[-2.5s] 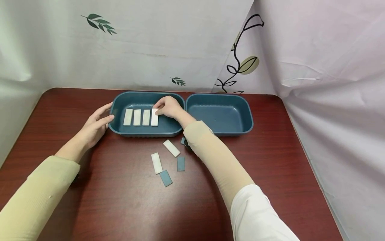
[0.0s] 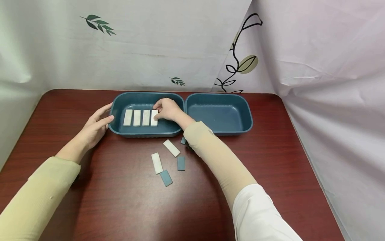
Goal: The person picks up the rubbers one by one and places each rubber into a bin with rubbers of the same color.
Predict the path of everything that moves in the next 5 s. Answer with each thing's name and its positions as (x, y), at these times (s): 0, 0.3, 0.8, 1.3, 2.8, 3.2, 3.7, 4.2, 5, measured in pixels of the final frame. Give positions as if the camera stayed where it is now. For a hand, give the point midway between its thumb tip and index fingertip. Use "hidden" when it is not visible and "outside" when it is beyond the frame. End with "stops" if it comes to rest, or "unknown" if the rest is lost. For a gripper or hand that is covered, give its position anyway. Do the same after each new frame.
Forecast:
right hand: (150, 113) (151, 109) (154, 110) (159, 117) (171, 144) (172, 147) (171, 147) (170, 146) (167, 149)

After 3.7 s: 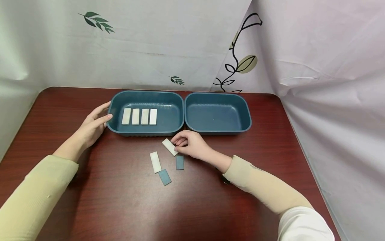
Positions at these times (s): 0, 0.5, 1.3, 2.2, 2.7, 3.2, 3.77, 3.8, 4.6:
right hand: (170, 147) (169, 146) (166, 148) (165, 149) (164, 150) (163, 149) stops

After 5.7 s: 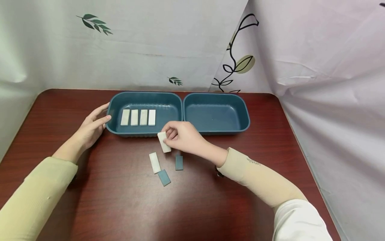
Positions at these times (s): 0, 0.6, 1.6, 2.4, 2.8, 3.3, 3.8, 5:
white rectangular eraser: (164, 142) (163, 128) (162, 110) (164, 111) (164, 113) (161, 114) stops
right hand: (160, 138) (157, 122) (159, 103) (160, 104) (160, 105) (157, 107) stops

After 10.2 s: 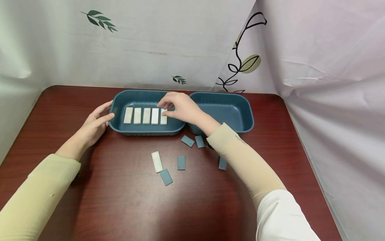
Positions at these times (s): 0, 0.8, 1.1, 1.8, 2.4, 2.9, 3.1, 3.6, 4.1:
right hand: (156, 110) (146, 136) (145, 145) (147, 157) (149, 158) stops

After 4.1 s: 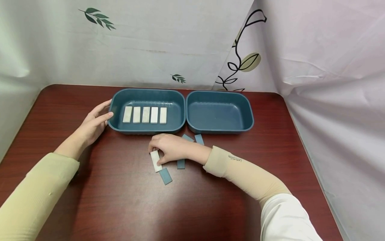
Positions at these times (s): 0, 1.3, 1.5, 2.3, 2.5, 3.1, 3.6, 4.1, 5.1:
white rectangular eraser: (156, 161) (155, 163) (156, 162) (159, 154) (159, 150) (160, 134) (165, 124) (170, 114) (174, 114)
right hand: (148, 160) (145, 159) (147, 159) (150, 149) (150, 145) (153, 128) (158, 118) (165, 107) (168, 106)

